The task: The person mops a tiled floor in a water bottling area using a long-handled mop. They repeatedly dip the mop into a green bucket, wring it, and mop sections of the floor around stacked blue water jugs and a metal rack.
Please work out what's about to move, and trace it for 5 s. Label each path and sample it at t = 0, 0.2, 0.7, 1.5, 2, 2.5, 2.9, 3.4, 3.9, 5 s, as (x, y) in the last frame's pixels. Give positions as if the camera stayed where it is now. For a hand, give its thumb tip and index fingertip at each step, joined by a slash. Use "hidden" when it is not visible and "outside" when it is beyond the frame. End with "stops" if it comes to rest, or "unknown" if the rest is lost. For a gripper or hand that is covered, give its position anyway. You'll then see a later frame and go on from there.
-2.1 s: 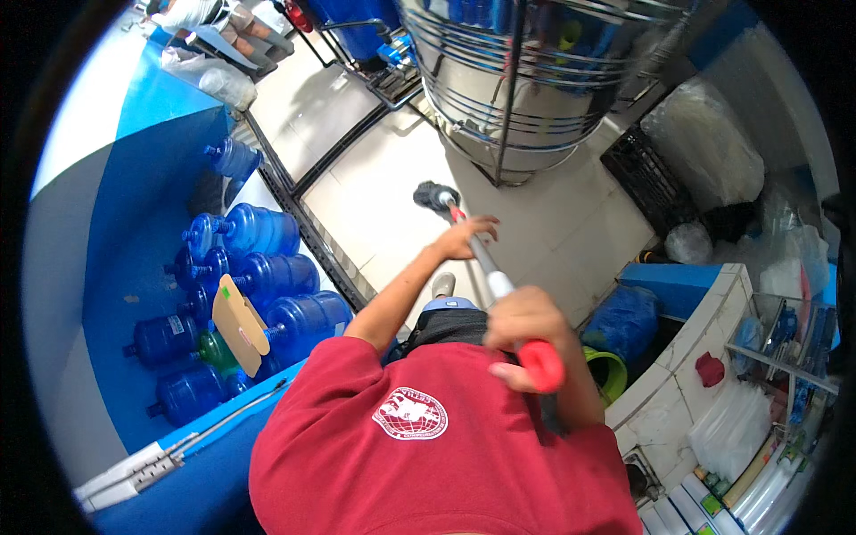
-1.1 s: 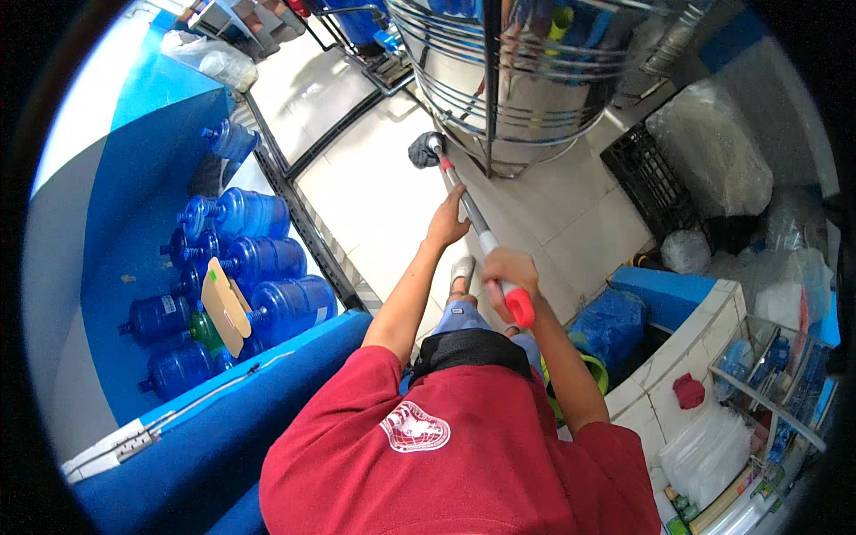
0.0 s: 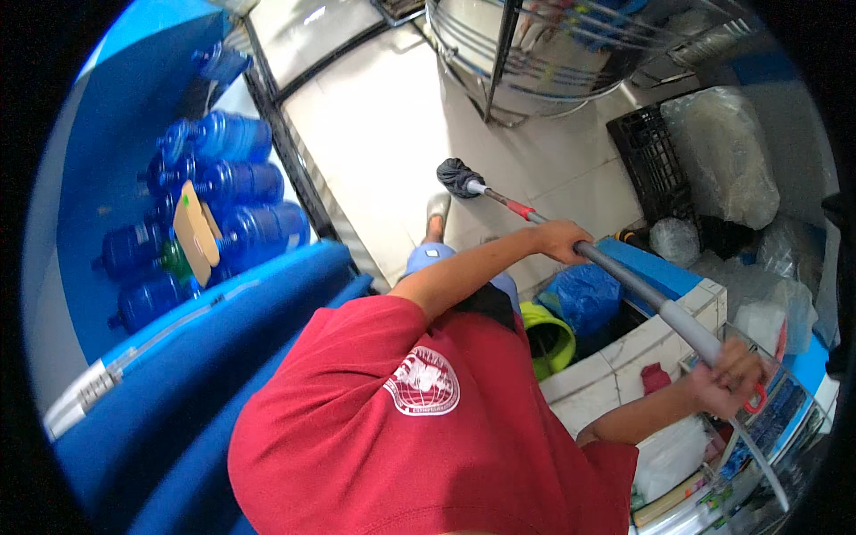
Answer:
mop with grey and red handle: (582, 249) (619, 310) (577, 291) (407, 238) (373, 142) (426, 175) (542, 212) (599, 274) (521, 324) (392, 302)
left hand: (586, 268)/(585, 254) (619, 324)/(611, 312) (576, 292)/(566, 284) (419, 221)/(416, 219) (397, 133)/(391, 134) (434, 166)/(436, 175) (543, 194)/(541, 207) (564, 233)/(566, 243) (486, 307)/(476, 314) (399, 238)/(389, 238)
right hand: (757, 376)/(762, 360) (784, 426)/(789, 413) (776, 364)/(784, 350) (549, 180)/(540, 189) (483, 38)/(497, 55) outside (641, 46)/(625, 40) (786, 235)/(778, 237) (662, 308)/(655, 310) (614, 337)/(609, 355)

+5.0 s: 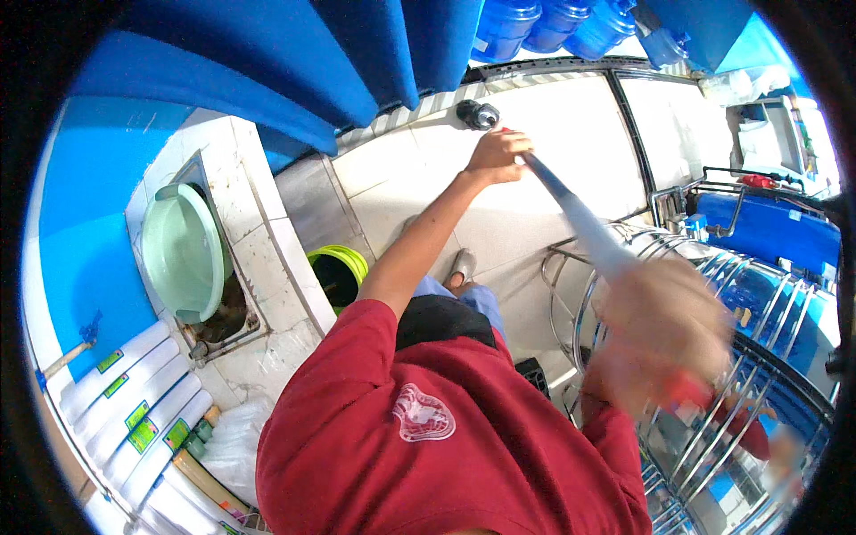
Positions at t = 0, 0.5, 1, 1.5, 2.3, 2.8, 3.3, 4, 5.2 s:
mop with grey and red handle: (530, 160) (375, 134) (447, 121) (556, 129) (556, 149) (634, 133) (638, 126) (524, 135) (547, 112)
left hand: (520, 165)/(522, 155) (393, 153)/(391, 152) (445, 140)/(436, 147) (549, 157)/(553, 146) (515, 180)/(529, 167) (591, 149)/(599, 146) (581, 154)/(582, 155) (535, 137)/(523, 142) (531, 135)/(521, 137)
right hand: (711, 383)/(719, 382) outside/(551, 7) (538, 31)/(543, 78) (703, 268)/(675, 269) (696, 184)/(689, 210) (701, 149)/(695, 169) (762, 172)/(740, 169) (481, 98)/(503, 131) (509, 74)/(529, 101)

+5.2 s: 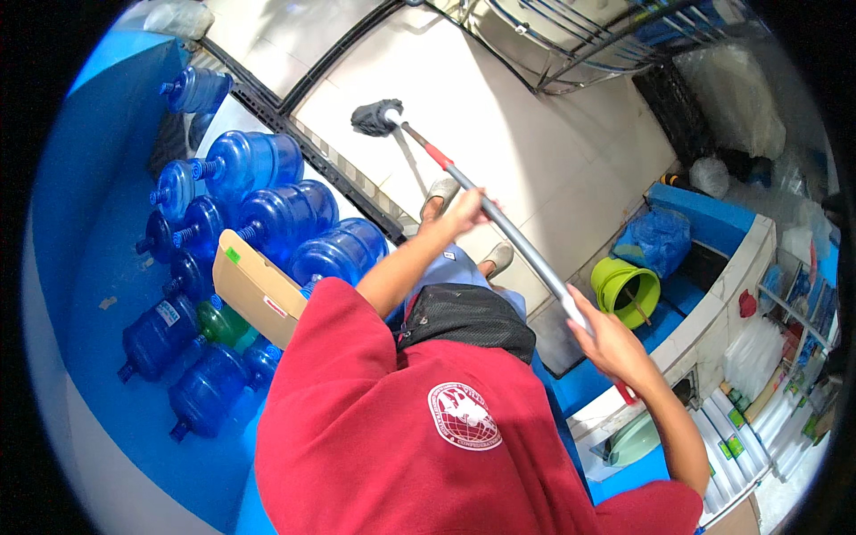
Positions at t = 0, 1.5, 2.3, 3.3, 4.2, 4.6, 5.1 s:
mop with grey and red handle: (487, 205) (612, 206) (524, 137) (552, 110) (611, 256) (616, 246) (555, 114)
left hand: (481, 187)/(487, 195) (596, 189)/(588, 200) (519, 158)/(521, 149) (530, 125)/(536, 119) (573, 260)/(577, 259) (582, 244)/(586, 240) (534, 141)/(547, 115)
right hand: (570, 327)/(569, 284) (700, 325)/(695, 275) (637, 238)/(614, 204) (626, 207)/(607, 147) (679, 404)/(690, 375) (673, 411)/(682, 373) (631, 223)/(631, 195)

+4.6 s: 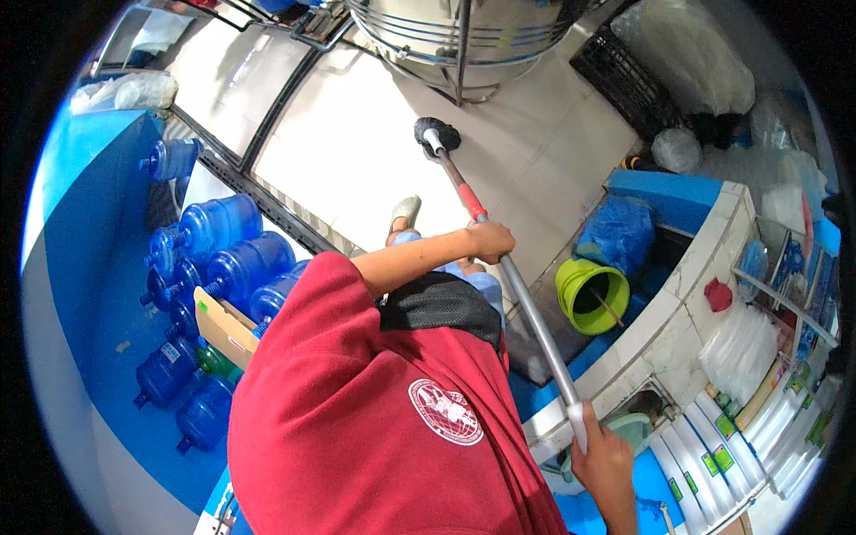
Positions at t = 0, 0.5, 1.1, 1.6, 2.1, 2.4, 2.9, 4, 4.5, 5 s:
mop with grey and red handle: (506, 261) (424, 138) (415, 157) (560, 308) (423, 229) (298, 174) (303, 180) (418, 154) (484, 176) (383, 94)
left hand: (489, 260)/(496, 255) (427, 166)/(438, 135) (423, 176)/(433, 164) (554, 321)/(552, 310) (426, 234)/(426, 228) (329, 155)/(319, 152) (382, 163)/(374, 170) (473, 235)/(459, 178) (496, 211)/(501, 177) (401, 107)/(406, 95)
right hand: (573, 444)/(587, 401) (488, 239)/(493, 207) (473, 278)/(485, 248) (666, 438)/(675, 413) (528, 354)/(522, 313) (313, 266)/(296, 230) (173, 378)/(213, 371) (524, 260)/(506, 279) (543, 296)/(542, 298) (408, 135)/(414, 149)

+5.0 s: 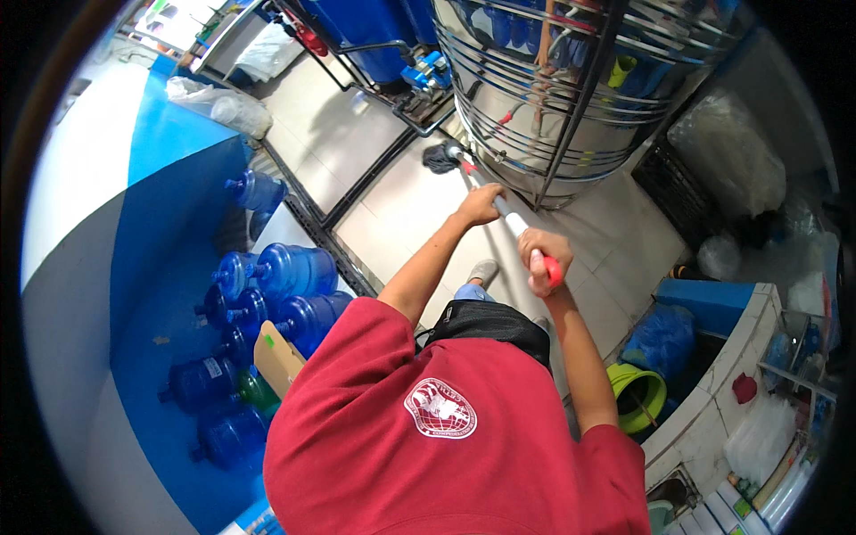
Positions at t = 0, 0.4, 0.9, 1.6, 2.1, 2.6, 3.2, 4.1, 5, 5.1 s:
mop with grey and red handle: (498, 202) (450, 174) (572, 322) (585, 350) (529, 305) (566, 446) (476, 408) (556, 439) (465, 214) (454, 204)
left hand: (500, 211)/(505, 200) (464, 188)/(462, 181) (563, 340)/(565, 335) (567, 348)/(570, 338) (514, 290)/(514, 273) (567, 432)/(563, 422) (493, 367)/(486, 361) (561, 392)/(541, 395) (487, 212)/(478, 213) (479, 204)/(471, 201)
right hand: (535, 250)/(534, 260) (465, 232)/(469, 237) (719, 481)/(709, 479) (695, 447)/(693, 450) (654, 385)/(650, 391) outside outside outside (479, 284)/(474, 283) (470, 265)/(464, 263)

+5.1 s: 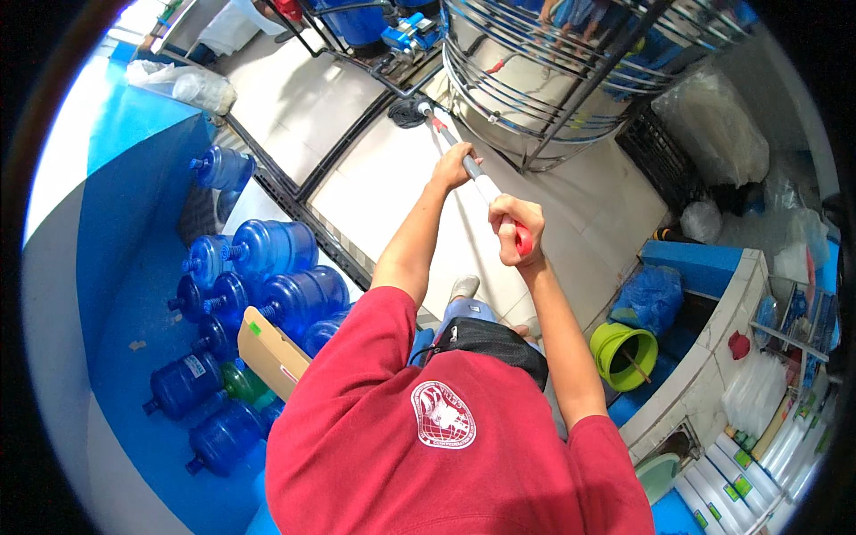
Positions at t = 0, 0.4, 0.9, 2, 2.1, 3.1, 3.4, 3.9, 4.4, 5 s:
mop with grey and red handle: (465, 162) (496, 202) (468, 168) (240, 76) (226, 91) (249, 50) (289, 31) (241, 92) (210, 110) (213, 106)
left hand: (481, 164)/(472, 160) (515, 212)/(498, 209) (491, 202)/(474, 200) (282, 103)/(283, 103) (268, 114)/(267, 119) (331, 56)/(335, 58) (343, 55)/(346, 55) (282, 119)/(282, 117) (251, 128)/(254, 121) (242, 113)/(236, 109)
right hand: (505, 224)/(499, 222) (609, 295)/(598, 298) (511, 290)/(517, 278) outside (169, 44)/(172, 49) (176, 38)/(175, 34) outside (213, 25)/(211, 28) (161, 102)/(158, 100) (184, 123)/(184, 116)

